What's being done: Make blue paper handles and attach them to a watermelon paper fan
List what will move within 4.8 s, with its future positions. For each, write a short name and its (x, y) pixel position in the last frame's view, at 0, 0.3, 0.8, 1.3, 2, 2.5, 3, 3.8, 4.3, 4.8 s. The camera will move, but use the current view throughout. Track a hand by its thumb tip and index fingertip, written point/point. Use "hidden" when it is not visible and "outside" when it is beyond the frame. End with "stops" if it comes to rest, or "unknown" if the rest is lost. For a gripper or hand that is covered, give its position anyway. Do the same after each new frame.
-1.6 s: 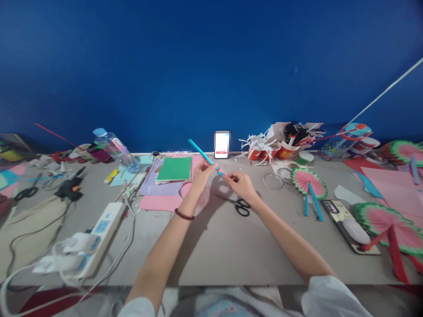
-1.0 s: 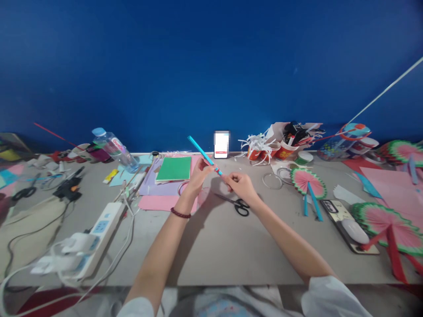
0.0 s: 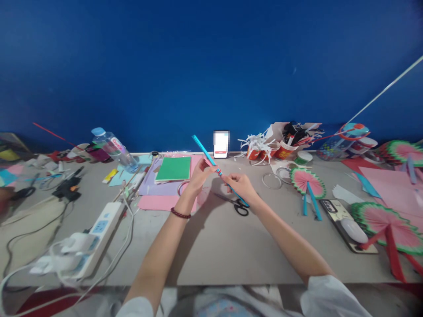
watermelon paper fan with blue handles: (217, 171) (218, 171) (218, 170) (217, 167) (215, 164) (214, 161) (212, 162) (215, 163) (217, 162) (219, 162)
left hand: (218, 167)/(214, 161) (218, 166)/(214, 162) (217, 165)/(212, 163) (217, 163)/(211, 167) (214, 161)/(210, 156) (222, 167)/(220, 168) (221, 168)/(224, 169) unknown
right hand: (222, 175)/(226, 187) (222, 175)/(228, 189) (221, 176)/(228, 188) (222, 175)/(227, 183) (225, 174)/(227, 175) (229, 171)/(230, 174) (230, 172)/(230, 171) (229, 174)/(227, 175) stops

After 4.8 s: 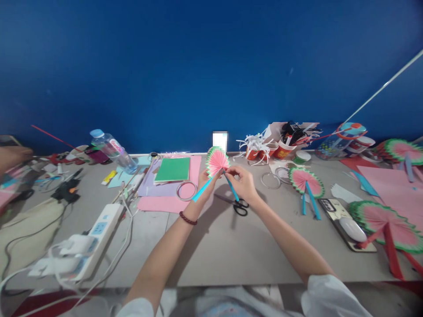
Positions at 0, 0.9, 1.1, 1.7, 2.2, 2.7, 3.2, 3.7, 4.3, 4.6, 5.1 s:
watermelon paper fan with blue handles: (217, 163) (215, 162) (215, 161) (212, 163) (216, 157) (217, 156) (216, 157) (214, 155) (209, 156) (211, 158) (214, 159)
left hand: (224, 169)/(222, 169) (220, 167)/(219, 169) (219, 166)/(217, 169) (212, 168)/(212, 166) (197, 161)/(213, 166) (217, 171)/(215, 168) (221, 170)/(218, 167) (220, 169)/(217, 166) (218, 167)/(213, 165) (221, 170)/(217, 167) (224, 171)/(217, 163)
right hand: (227, 174)/(226, 175) (225, 176)/(223, 177) (224, 177)/(222, 176) (230, 175)/(226, 172) (236, 171)/(231, 167) (236, 171)/(233, 169) (230, 175)/(223, 170) (225, 177)/(219, 170) (222, 178)/(221, 174) (224, 177)/(221, 174) (225, 176)/(222, 174)

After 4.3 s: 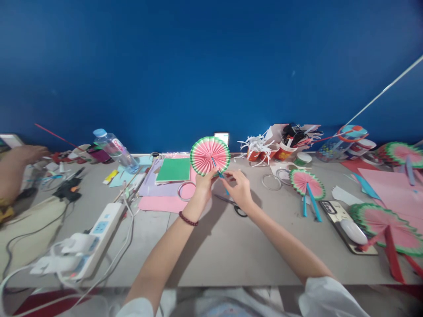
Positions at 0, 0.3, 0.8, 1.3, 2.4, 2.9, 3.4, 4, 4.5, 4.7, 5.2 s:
watermelon paper fan with blue handles: (210, 157) (213, 158) (215, 160) (219, 159) (220, 164) (220, 167) (220, 167) (214, 164) (207, 161) (206, 161) (208, 172)
left hand: (219, 168)/(215, 165) (222, 171)/(218, 167) (225, 172)/(219, 164) (229, 173)/(225, 167) (224, 176)/(223, 171) (225, 176)/(224, 172) (223, 176)/(222, 174) (216, 169)/(215, 171) (210, 165)/(207, 158) (206, 162)/(206, 157) (195, 158)/(203, 161)

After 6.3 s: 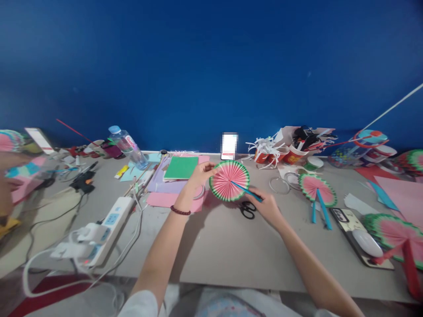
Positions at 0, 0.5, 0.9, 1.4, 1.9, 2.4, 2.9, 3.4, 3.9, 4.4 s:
watermelon paper fan with blue handles: (230, 181) (231, 186) (229, 188) (229, 184) (231, 178) (236, 175) (236, 171) (236, 171) (233, 169) (232, 169)
left hand: (221, 170)/(218, 168) (227, 169)/(222, 168) (225, 167)/(224, 171) (227, 168)/(224, 166) (231, 167)/(229, 165) (233, 170)/(234, 162) (224, 167)/(228, 168) (227, 170)/(228, 169) (223, 170)/(230, 170) (223, 169)/(230, 169)
right hand: (247, 195)/(245, 191) (242, 171)/(238, 164) (231, 171)/(228, 173) (235, 169)/(236, 162) (236, 168)/(233, 166) (240, 168)/(234, 168) (234, 169)/(232, 169) stops

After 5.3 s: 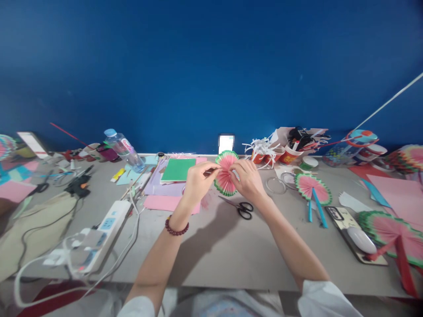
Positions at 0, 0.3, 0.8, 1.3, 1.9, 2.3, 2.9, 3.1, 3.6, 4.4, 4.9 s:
watermelon paper fan with blue handles: (228, 173) (227, 174) (229, 177) (227, 170) (228, 180) (289, 176) (303, 184) stops
black-handled scissors: (240, 208) (240, 208) (240, 208) (240, 208) (240, 208) (240, 208) (240, 208) (240, 208) (239, 209) (247, 173) (250, 175)
thin white tape roll: (188, 191) (188, 191) (188, 191) (188, 191) (188, 191) (188, 191) (191, 191) (193, 191) (193, 183) (173, 175) (172, 176)
pink paper sheet: (165, 203) (165, 203) (165, 203) (165, 203) (165, 203) (165, 203) (165, 203) (165, 203) (165, 203) (165, 203) (181, 208)
left hand: (219, 170)/(223, 168) (220, 170)/(223, 170) (222, 173)/(225, 170) (213, 165)/(214, 164) (209, 165)/(211, 161) (207, 170)/(209, 167) (190, 191)/(190, 189) (197, 205)/(197, 193) (187, 186)/(190, 185) (174, 181)/(176, 181) (176, 183)/(178, 179)
right hand: (231, 172)/(228, 172) (228, 173)/(226, 173) (232, 170)/(229, 174) (246, 164)/(243, 157) (251, 187)/(247, 189) (300, 199)/(298, 195) (310, 204)/(315, 200) (307, 204)/(310, 202) (246, 218)/(244, 202) (250, 178)/(248, 173) (194, 211)/(194, 193)

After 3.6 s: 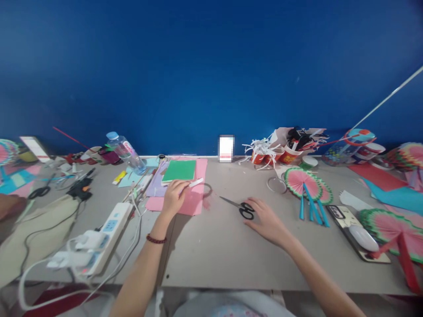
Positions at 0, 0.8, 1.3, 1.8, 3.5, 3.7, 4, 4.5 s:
black-handled scissors: (241, 208) (248, 173) stops
thin white tape roll: (195, 183) (175, 176) stops
pink paper sheet: (190, 204) (190, 204) (186, 205) (185, 200) (217, 203) (231, 197) (242, 218) (234, 220)
left hand: (189, 187)/(191, 186) (176, 182)/(178, 182) (177, 184)/(180, 181) (180, 185)/(180, 179) unknown
right hand: (248, 218)/(245, 202) (251, 179)/(248, 173) (196, 212)/(195, 193) (191, 206)/(192, 186) (252, 199)/(247, 195) (270, 220)/(264, 219) (276, 239)/(268, 236) (271, 249)/(262, 240)

